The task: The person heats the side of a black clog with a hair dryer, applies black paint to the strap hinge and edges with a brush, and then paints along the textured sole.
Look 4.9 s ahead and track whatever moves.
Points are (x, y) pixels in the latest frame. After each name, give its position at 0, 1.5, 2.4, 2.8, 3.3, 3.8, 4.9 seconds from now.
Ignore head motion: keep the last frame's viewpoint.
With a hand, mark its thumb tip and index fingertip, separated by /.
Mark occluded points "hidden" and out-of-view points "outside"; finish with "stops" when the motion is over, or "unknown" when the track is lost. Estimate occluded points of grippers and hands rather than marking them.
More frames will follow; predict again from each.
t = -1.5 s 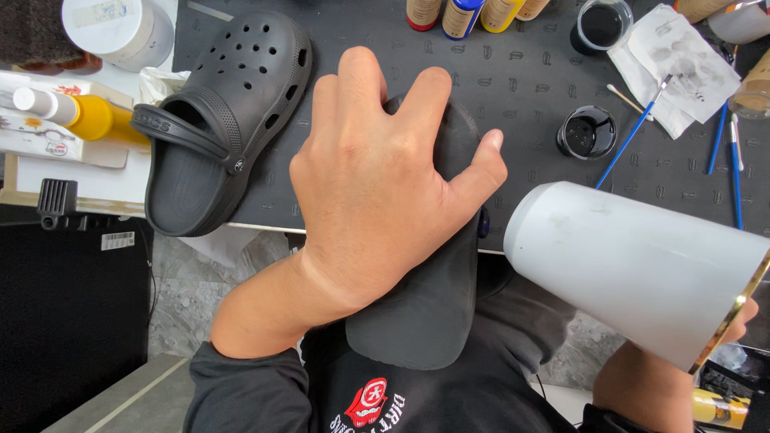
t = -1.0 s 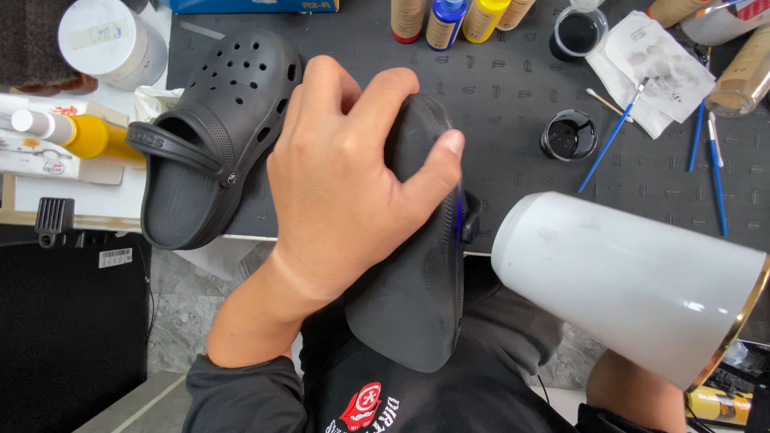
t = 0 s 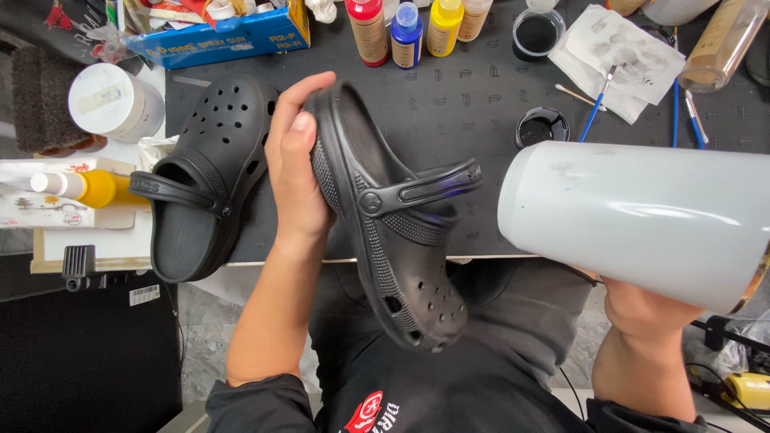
black clog: (387, 216) (395, 233) (353, 242) (379, 204) (378, 211) (366, 200) (384, 194)
white hair dryer: (638, 226) (621, 234) outside (658, 255) (583, 265) (573, 234) (612, 217)
left hand: (304, 118)/(327, 80) (454, 385)/(477, 382) (368, 353)/(342, 371) (315, 251)/(226, 191) (305, 180)/(259, 137) (304, 165)/(265, 122) (379, 179)/(285, 144)
right hand: (603, 237)/(652, 217) (609, 243)/(653, 211) (712, 211)/outside (623, 256)/(727, 230) (601, 251)/(656, 222) (596, 237)/(627, 227) (602, 235)/(642, 227)

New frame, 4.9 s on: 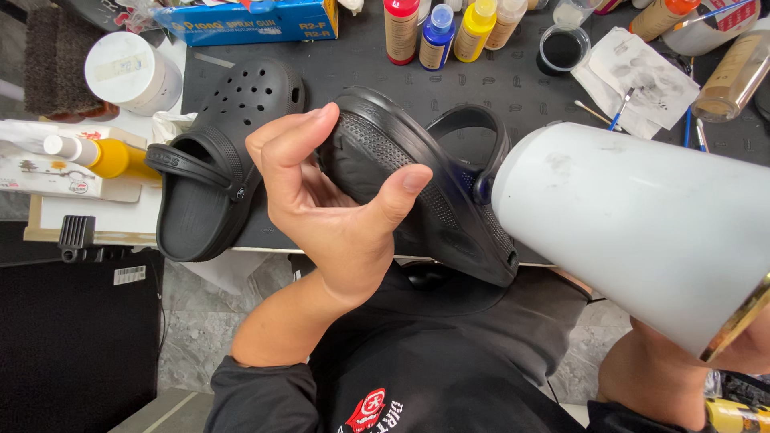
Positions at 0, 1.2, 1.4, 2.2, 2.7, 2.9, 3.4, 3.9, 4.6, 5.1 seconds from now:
black clog: (427, 186) (403, 176) (410, 172) (399, 184) (399, 184) (405, 180) (441, 171) (433, 168) stops
white hair dryer: (638, 229) (721, 150) (730, 146) (756, 174) outside outside outside stops
blue paintbrush: (618, 114) (618, 114) (618, 114) (618, 114) (618, 114) (618, 114) (617, 142) (630, 144) (712, 27) (670, 14)
left hand: (423, 171)/(333, 126) (322, 97)/(313, 53) (329, 73)/(335, 38) (330, 88)/(352, 61) (333, 92)/(352, 66) (341, 80)/(359, 59) (396, 66)/(399, 44) (381, 74)/(382, 54) (379, 73)/(378, 55) (378, 74)/(376, 60)
right hand: (623, 246)/(665, 240) (728, 211)/(751, 216) (734, 206)/(755, 207) outside outside outside (632, 159)/(620, 139) (641, 169)/(625, 145) (701, 26)/(690, 41) (647, 18)/(649, 26)

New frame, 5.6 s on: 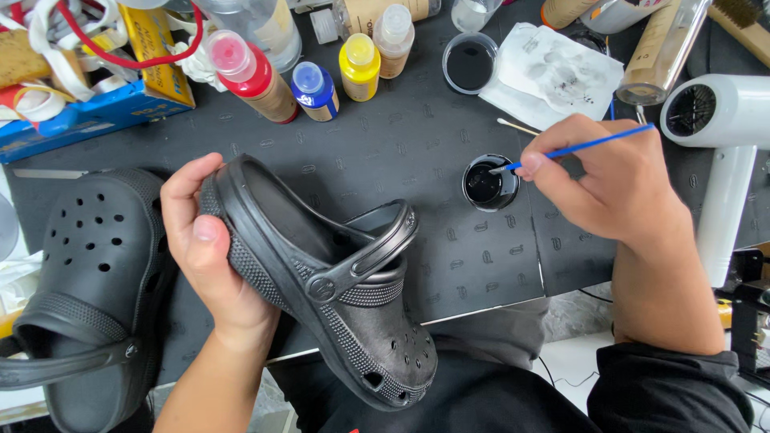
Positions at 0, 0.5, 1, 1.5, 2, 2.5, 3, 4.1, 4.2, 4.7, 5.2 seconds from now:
black clog: (321, 283) (313, 277) (316, 275) (340, 295) (355, 307) (350, 301) stops
blue paintbrush: (573, 148) (539, 175) (548, 164) (585, 183) (513, 256) (499, 272) (500, 277) (494, 286) (494, 281) stops
left hand: (207, 221)/(217, 168) (193, 226)/(210, 170) (198, 223)/(215, 170) (255, 212)/(260, 169) (323, 227)/(320, 189) (321, 227)/(317, 189) (322, 230)/(318, 191) stops
right hand: (530, 152)/(539, 151) (504, 176)/(520, 175) (514, 169)/(527, 168) (614, 157)/(605, 153) (508, 250)/(505, 248) (490, 266)/(493, 259) (484, 271)/(483, 265) (487, 283)/(483, 275) (489, 274)/(488, 263) stops

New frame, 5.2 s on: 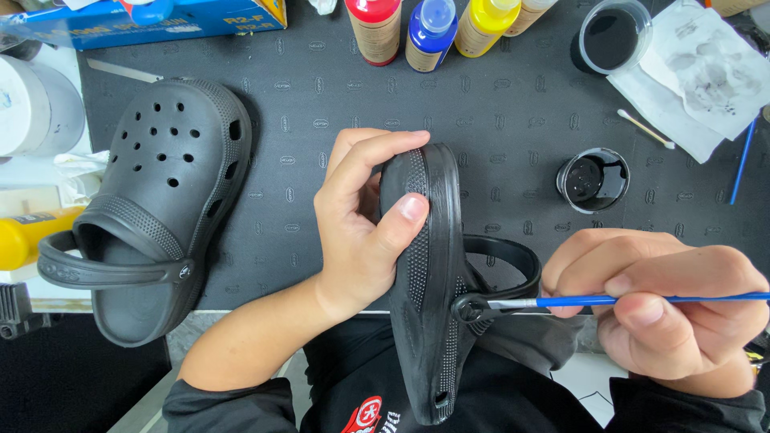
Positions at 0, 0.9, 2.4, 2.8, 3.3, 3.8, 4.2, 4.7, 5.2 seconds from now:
blue paintbrush: (626, 300) (632, 305) (632, 319) (636, 319) (637, 313) (638, 313) (639, 297) (639, 297) (634, 306)
right hand: (634, 298)/(626, 282) (636, 300)/(633, 283) (629, 322)/(615, 309) (641, 323)/(628, 300) (636, 314)/(627, 304) (634, 314)/(623, 302) (638, 296)/(625, 282) (643, 300)/(630, 283) (635, 305)/(620, 286)

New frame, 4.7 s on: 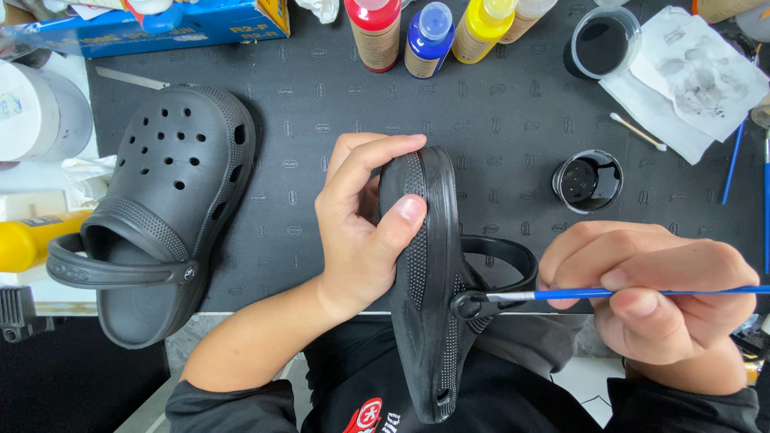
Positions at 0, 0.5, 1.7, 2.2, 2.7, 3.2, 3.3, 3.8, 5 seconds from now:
black clog: (433, 283) (432, 282) (407, 290) (415, 271) (417, 272) (413, 291) (412, 301) (431, 308) (449, 323)
blue paintbrush: (626, 292) (621, 301) (695, 395) (630, 417) (627, 425) (671, 425) (687, 421) (734, 414) outside
left hand: (421, 201)/(416, 153) (420, 203)/(415, 155) (485, 265)/(342, 151) (524, 288)/(375, 168) (529, 294)/(376, 167) (520, 324)/(381, 202) (518, 343)/(378, 213) (496, 341)/(351, 205) (466, 359)/(336, 217)
right hand: (629, 294)/(617, 279) (622, 299)/(608, 283) outside/(751, 394) outside/(648, 387) (604, 412)/(630, 382) outside/(717, 418) outside/(753, 423) outside outside

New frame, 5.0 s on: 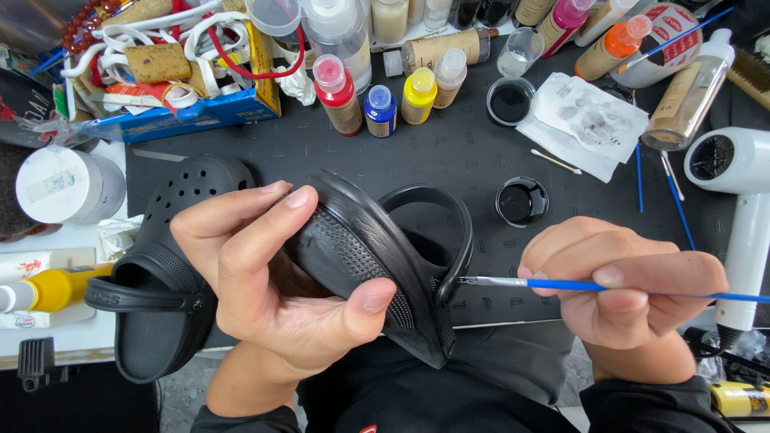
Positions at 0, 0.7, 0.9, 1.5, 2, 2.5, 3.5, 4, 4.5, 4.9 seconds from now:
blue paintbrush: (614, 287) (589, 293) (582, 298) (577, 303) (578, 297) (574, 307) (581, 293) (580, 296) (582, 307) (582, 312)
left hand: (392, 284)/(301, 201) (338, 228)/(290, 147) (339, 232)/(292, 148) (335, 236)/(289, 151) unknown
right hand: (637, 306)/(624, 262) (596, 300)/(581, 270) (580, 308)/(565, 277) (577, 311)/(567, 277) (573, 308)/(577, 268) (556, 312)/(562, 276) (589, 306)/(592, 266) (588, 311)/(584, 270) (582, 312)/(581, 277) (580, 318)/(590, 282)

